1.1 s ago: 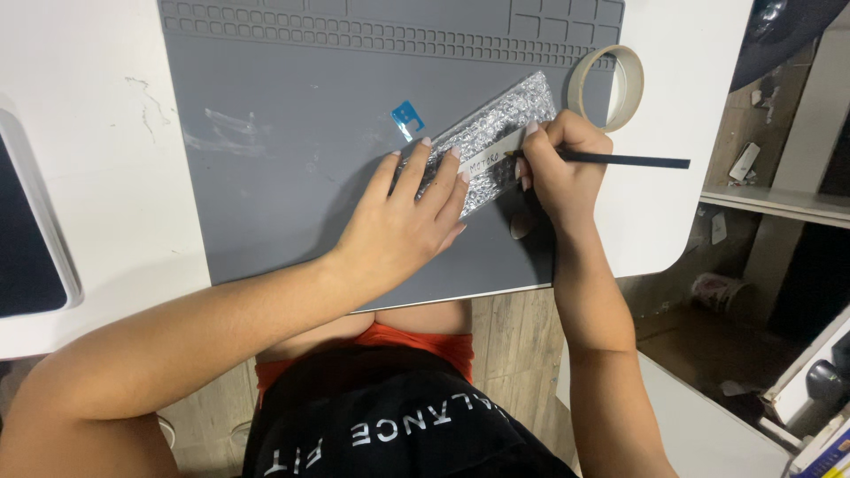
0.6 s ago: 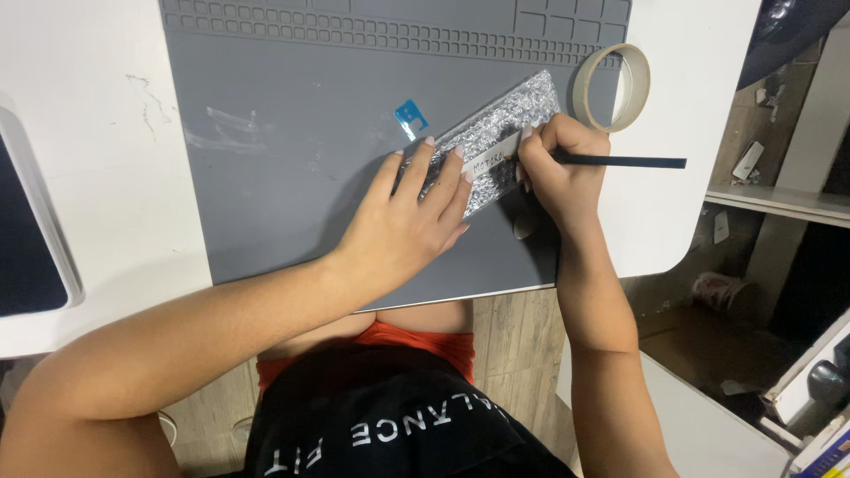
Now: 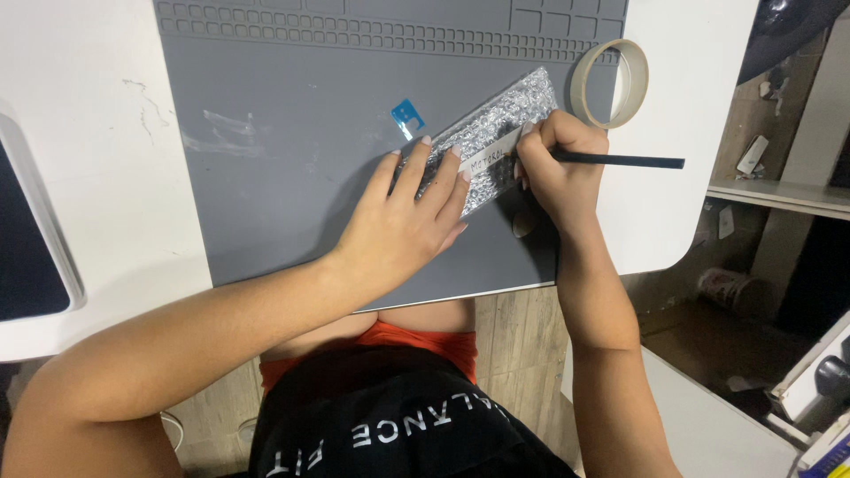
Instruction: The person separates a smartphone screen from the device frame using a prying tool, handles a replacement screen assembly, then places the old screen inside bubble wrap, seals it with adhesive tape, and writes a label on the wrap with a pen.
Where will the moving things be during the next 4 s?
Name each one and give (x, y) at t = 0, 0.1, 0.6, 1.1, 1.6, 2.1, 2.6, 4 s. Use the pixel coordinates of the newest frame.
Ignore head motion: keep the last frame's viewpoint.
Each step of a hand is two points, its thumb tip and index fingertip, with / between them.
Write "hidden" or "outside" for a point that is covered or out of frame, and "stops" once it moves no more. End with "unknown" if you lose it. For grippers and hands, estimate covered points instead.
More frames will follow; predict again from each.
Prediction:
black pen: (602, 158) (602, 158) (599, 157) (605, 155) (606, 153) (603, 154) (607, 152) (667, 76)
left hand: (461, 220)/(463, 179) (460, 221)/(464, 179) (461, 220)/(463, 178) (461, 220)/(463, 179) (462, 220)/(463, 178) (462, 220)/(463, 180) (461, 220)/(463, 178) (453, 209)/(471, 143)
right hand: (522, 128)/(529, 168) (521, 130)/(528, 168) (520, 126)/(530, 167) (528, 125)/(534, 163) (530, 120)/(534, 160) (527, 120)/(533, 163) (530, 126)/(538, 164) (637, 98)/(626, 134)

